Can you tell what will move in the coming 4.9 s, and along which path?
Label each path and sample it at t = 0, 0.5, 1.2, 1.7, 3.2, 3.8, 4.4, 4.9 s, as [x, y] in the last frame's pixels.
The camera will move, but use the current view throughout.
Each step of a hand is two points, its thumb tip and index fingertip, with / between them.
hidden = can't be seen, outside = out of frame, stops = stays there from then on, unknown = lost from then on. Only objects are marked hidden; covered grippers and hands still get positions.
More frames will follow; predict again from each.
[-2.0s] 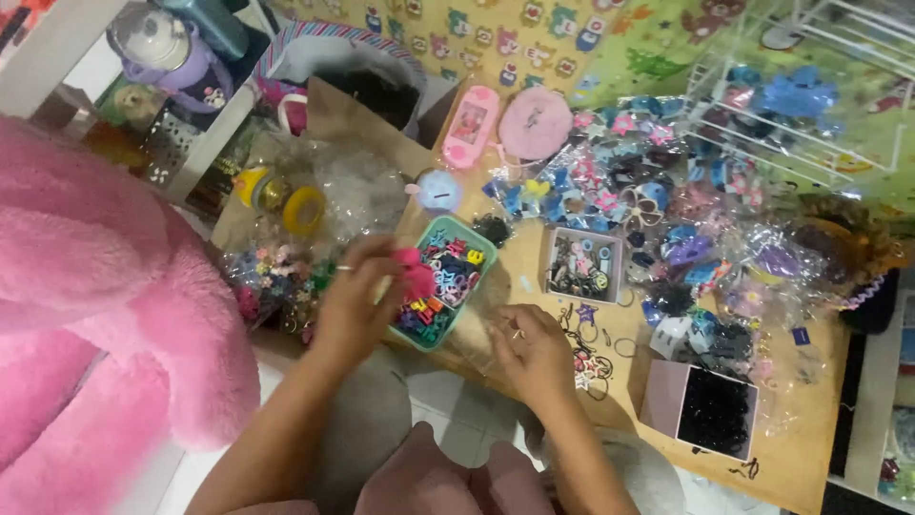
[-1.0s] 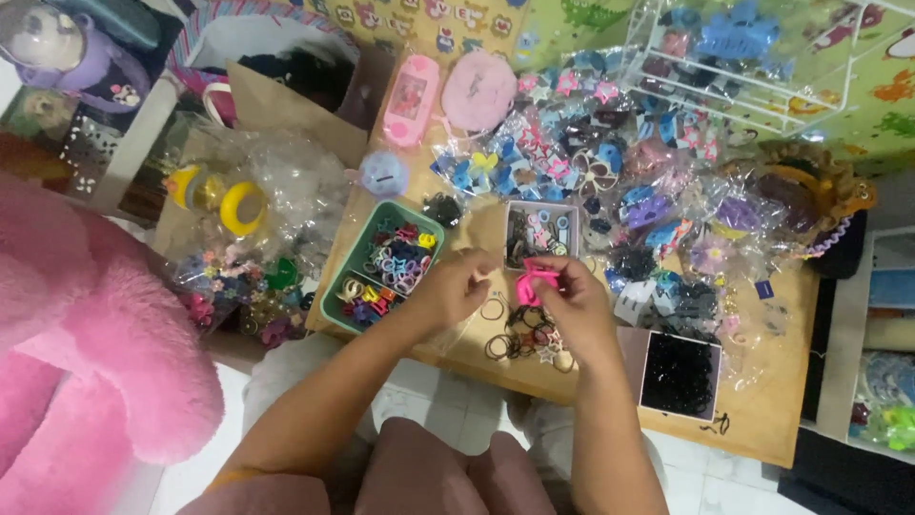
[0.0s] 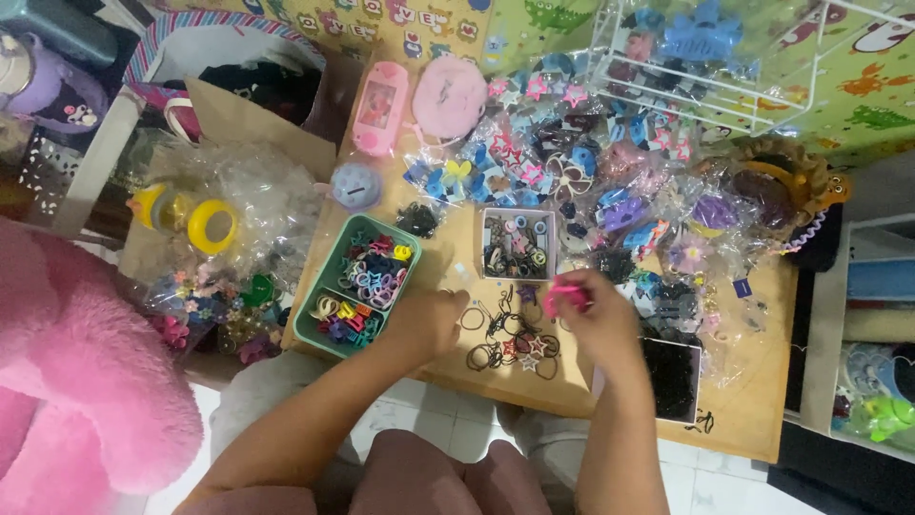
pink hair claw clip: [566, 298] [465, 331] [473, 332] stops
small clear plastic bag: [440, 290] [455, 247] [507, 249] [500, 280] [482, 282] [485, 280] [491, 265] [485, 259]
left hand: [455, 325]/[458, 312] [438, 270]/[438, 223] [450, 268]/[463, 237] [465, 281]/[483, 254] [479, 279]/[480, 262] [483, 278]/[472, 258] [486, 293]/[483, 277] [482, 286]/[479, 278]
right hand: [554, 304]/[560, 285] [462, 344]/[462, 333] [566, 275]/[586, 258] [521, 273]/[526, 272] [497, 286]/[493, 276] [508, 275]/[491, 267] [488, 280]/[484, 279] [485, 281]/[478, 280]

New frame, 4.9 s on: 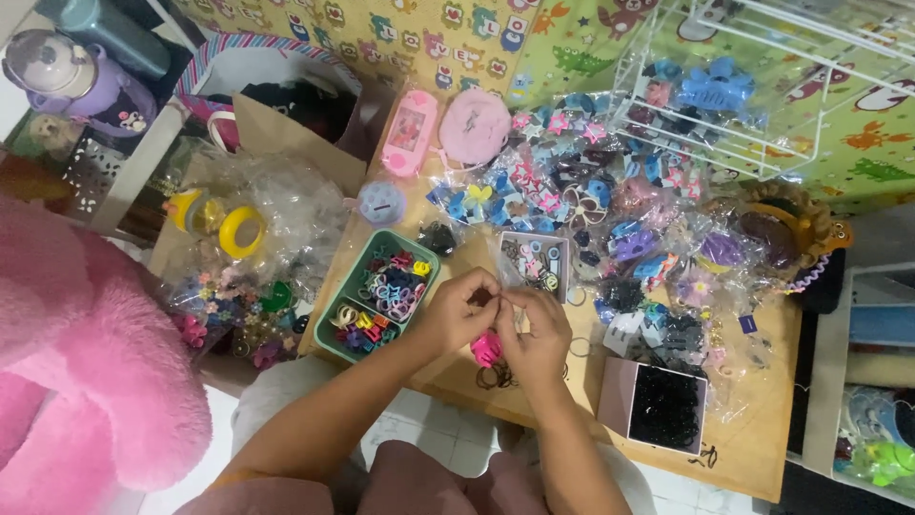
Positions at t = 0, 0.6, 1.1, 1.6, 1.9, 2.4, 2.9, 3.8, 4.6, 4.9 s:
small clear plastic bag: [506, 278] [491, 275] [483, 268] [514, 298] [508, 302] [507, 310] [517, 353] [485, 309] [492, 352] [470, 354]
left hand: [501, 303]/[499, 296] [493, 306]/[479, 307] [491, 301]/[476, 302] [510, 318]/[499, 294] [507, 307]/[495, 296] [492, 294]/[484, 298] [469, 314]/[466, 299] [494, 314]/[491, 285] [481, 327]/[479, 330] [466, 331]/[467, 325]
right hand: [506, 298]/[500, 297] [514, 299]/[512, 299] [511, 297]/[510, 297] [539, 299]/[541, 293] [526, 294]/[529, 290] [535, 302]/[538, 291] [546, 319]/[543, 309] [503, 294]/[501, 275] [523, 316]/[523, 311] [530, 315]/[517, 300]

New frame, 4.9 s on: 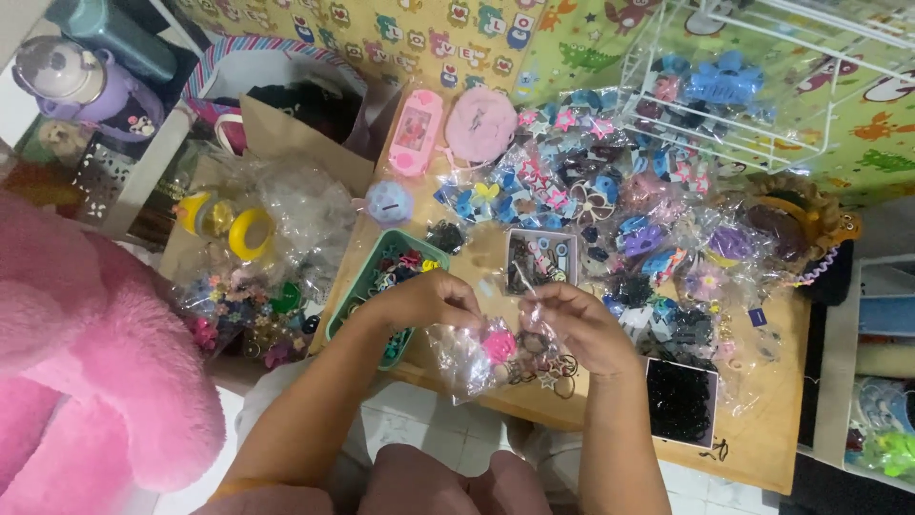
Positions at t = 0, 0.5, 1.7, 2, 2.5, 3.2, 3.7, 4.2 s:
pink hair claw clip: [499, 345] [499, 345] [499, 345] [499, 345] [499, 345] [499, 345] [486, 351] [519, 333]
small clear plastic bag: [483, 351] [499, 313] [506, 317] [506, 317] [515, 308] [520, 268] [491, 260] [490, 265]
left hand: [479, 328]/[480, 322] [484, 319]/[482, 322] [497, 306]/[500, 306] [500, 304]/[504, 302] [513, 346]/[535, 278] [479, 297]/[480, 238] [464, 278]/[455, 220] [466, 280]/[460, 224]
right hand: [543, 311]/[529, 296] [524, 307]/[535, 295] [532, 309]/[520, 316] [523, 306]/[505, 306] [519, 299]/[503, 297] [579, 292]/[577, 280] [494, 349]/[487, 337] [530, 326]/[535, 324]

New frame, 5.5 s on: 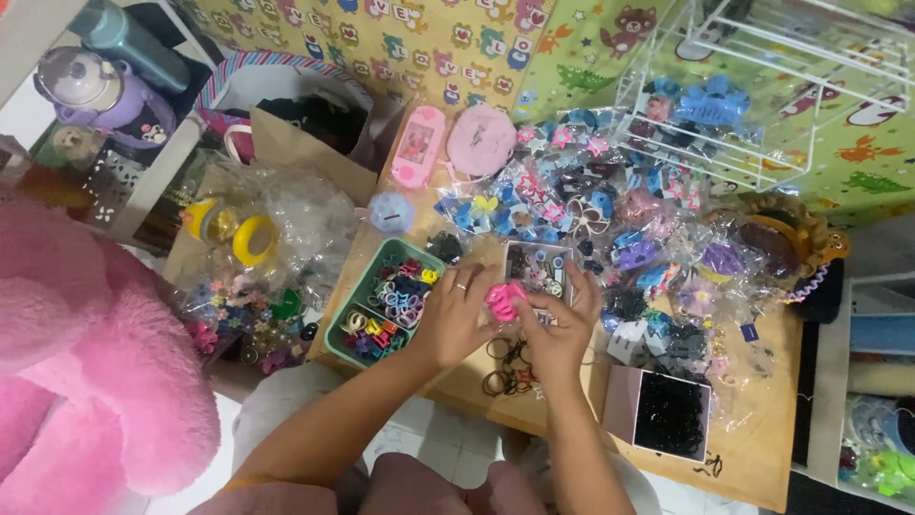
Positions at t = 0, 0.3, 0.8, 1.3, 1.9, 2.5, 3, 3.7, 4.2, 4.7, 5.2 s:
pink hair claw clip: [505, 300] [513, 297] [531, 292] [536, 291] [527, 300] [512, 314] [509, 317] [498, 314] [499, 315] [498, 325] [504, 311]
small clear plastic bag: [497, 279] [500, 282] [490, 276] [496, 288] [510, 303] [513, 310] [519, 305] [506, 306] [502, 303] stops
left hand: [493, 324]/[497, 268] [501, 325]/[500, 266] [492, 295]/[461, 237] [492, 299]/[489, 257] [490, 288]/[514, 282] [477, 280]/[507, 279] [475, 279]/[506, 279] [469, 275]/[503, 277] [471, 282]/[498, 276] [492, 296]/[522, 297] [507, 323]/[514, 282]
right hand: [518, 296]/[522, 300] [526, 292]/[530, 298] [541, 289]/[548, 294] [551, 290]/[558, 290] [538, 298]/[546, 300] [542, 324]/[542, 319] [557, 310]/[573, 284] [515, 324]/[535, 309] [506, 331]/[525, 315] [509, 321]/[516, 317] [517, 313]/[526, 310]

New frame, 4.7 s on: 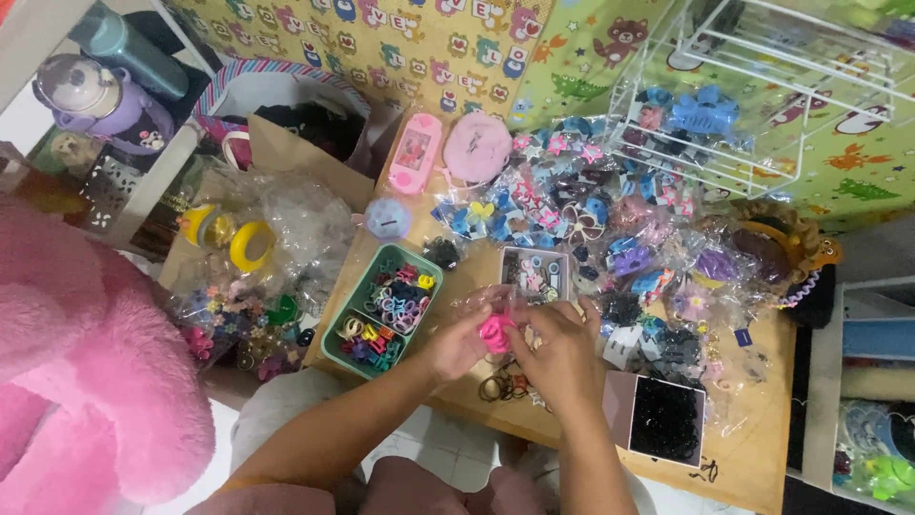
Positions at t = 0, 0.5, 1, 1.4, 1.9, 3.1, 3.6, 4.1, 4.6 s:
pink hair claw clip: [496, 332] [501, 318] [502, 315] [501, 316] [502, 325] [498, 333] [495, 321] [495, 309] [508, 321]
small clear plastic bag: [495, 312] [497, 307] [499, 306] [500, 307] [504, 314] [501, 328] [507, 322] [506, 305] [522, 309]
left hand: [490, 303]/[519, 304] [505, 330]/[512, 289] [502, 321]/[504, 278] [500, 323]/[502, 282] [500, 334]/[515, 296] [505, 358]/[520, 312] [506, 346]/[523, 308] [507, 322]/[523, 292] [511, 325]/[530, 289]
right hand: [507, 328]/[513, 323] [515, 319]/[523, 316] [522, 318]/[532, 313] [513, 350]/[521, 336] [539, 342]/[538, 326] [519, 352]/[515, 335] [544, 335]/[543, 322] [531, 327]/[539, 331] [580, 316]/[581, 323]

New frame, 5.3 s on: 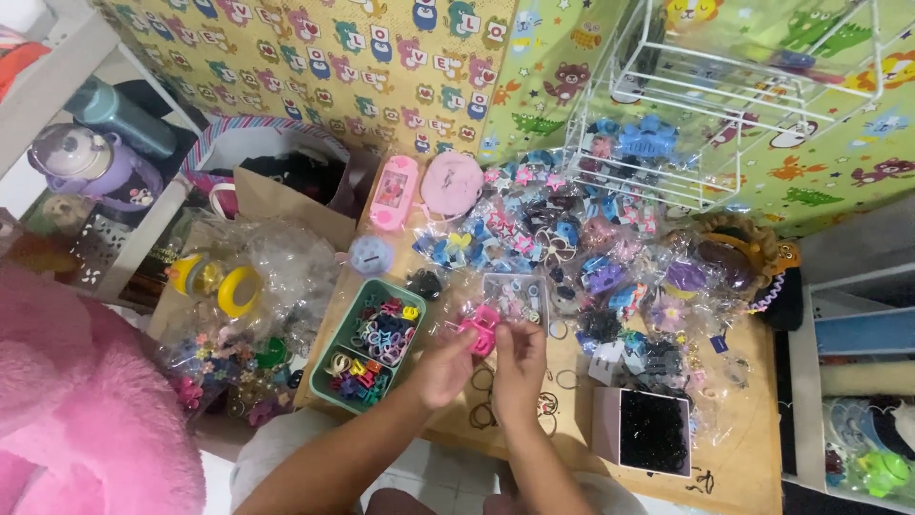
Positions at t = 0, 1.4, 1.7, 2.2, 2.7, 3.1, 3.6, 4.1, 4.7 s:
pink hair claw clip: [480, 328] [484, 335] [485, 334] [484, 337] [474, 338] [476, 362] [479, 360] [462, 325] [459, 315]
small clear plastic bag: [483, 312] [489, 317] [490, 318] [493, 321] [495, 326] [496, 349] [494, 348] [471, 314] [463, 306]
left hand: [478, 329]/[483, 323] [464, 303]/[481, 299] [460, 301]/[476, 298] [463, 304]/[480, 301] [463, 308]/[480, 305] [472, 320]/[490, 323] [469, 319]/[484, 319] [434, 283]/[453, 282] [421, 283]/[437, 280]
right hand: [501, 329]/[505, 328] [510, 321]/[520, 324] [519, 320]/[530, 322] [539, 315]/[534, 314] [531, 344]/[540, 317] [505, 365]/[528, 368] [513, 348]/[548, 366] [510, 338]/[516, 321] [495, 329]/[495, 340]

